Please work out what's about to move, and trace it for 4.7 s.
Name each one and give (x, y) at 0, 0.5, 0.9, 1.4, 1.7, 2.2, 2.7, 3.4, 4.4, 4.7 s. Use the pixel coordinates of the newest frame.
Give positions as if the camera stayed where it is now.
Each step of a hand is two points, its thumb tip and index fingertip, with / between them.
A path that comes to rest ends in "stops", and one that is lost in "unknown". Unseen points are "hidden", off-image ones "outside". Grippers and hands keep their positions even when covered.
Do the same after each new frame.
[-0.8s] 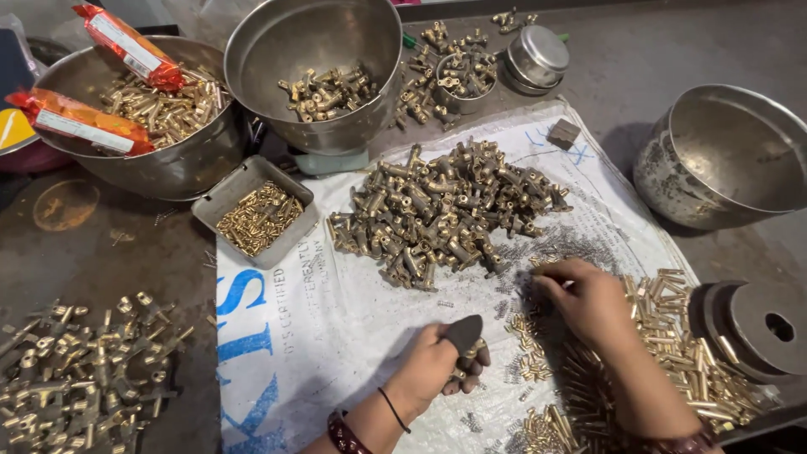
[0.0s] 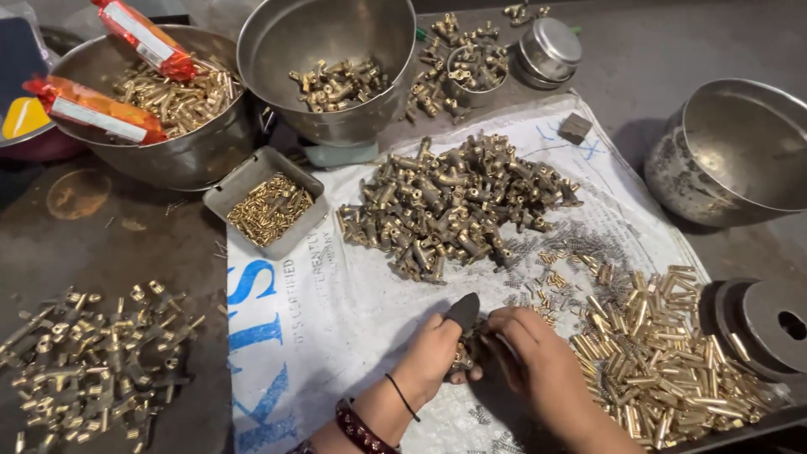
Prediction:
first bunch of brass valve fittings: (465, 353) (363, 326) hidden hidden hidden hidden hidden hidden hidden hidden
second bunch of brass valve fittings: hidden hidden hidden (405, 336) (417, 346) (431, 340) (392, 315) (422, 331) (455, 371) (456, 367)
left hand: (465, 312)/(480, 331) (359, 313)/(356, 325) (341, 219)/(347, 189) (403, 325)/(394, 293) (387, 344)/(429, 322) (416, 336)/(428, 311) (421, 320)/(411, 301) (433, 344)/(445, 322) (483, 382)/(483, 351) (485, 381)/(474, 365)
right hand: (493, 352)/(491, 327) (540, 338)/(539, 327) (504, 342)/(509, 326) (510, 341)/(515, 326) (464, 364)/(458, 344) (455, 378)/(443, 353) (440, 368)/(428, 347) (528, 265)/(532, 253) (563, 304)/(564, 293) (557, 293)/(557, 278)

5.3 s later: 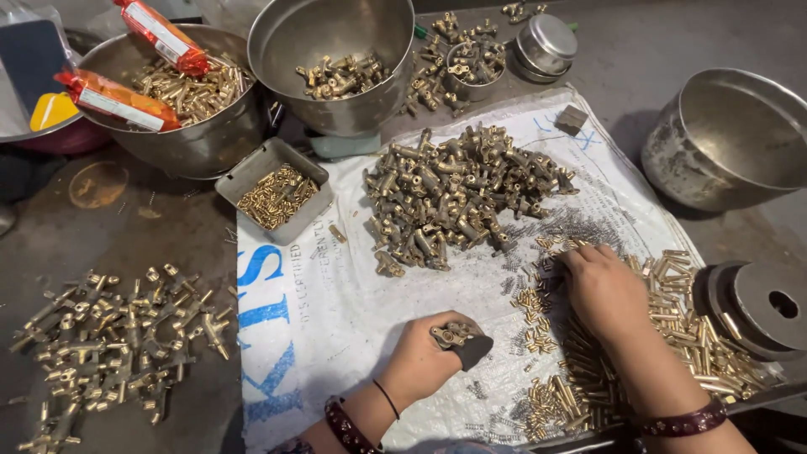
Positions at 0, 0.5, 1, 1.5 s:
right hand: (572, 270)/(569, 260) (470, 345)/(473, 330) (592, 290)/(593, 275) (502, 323)/(495, 310)

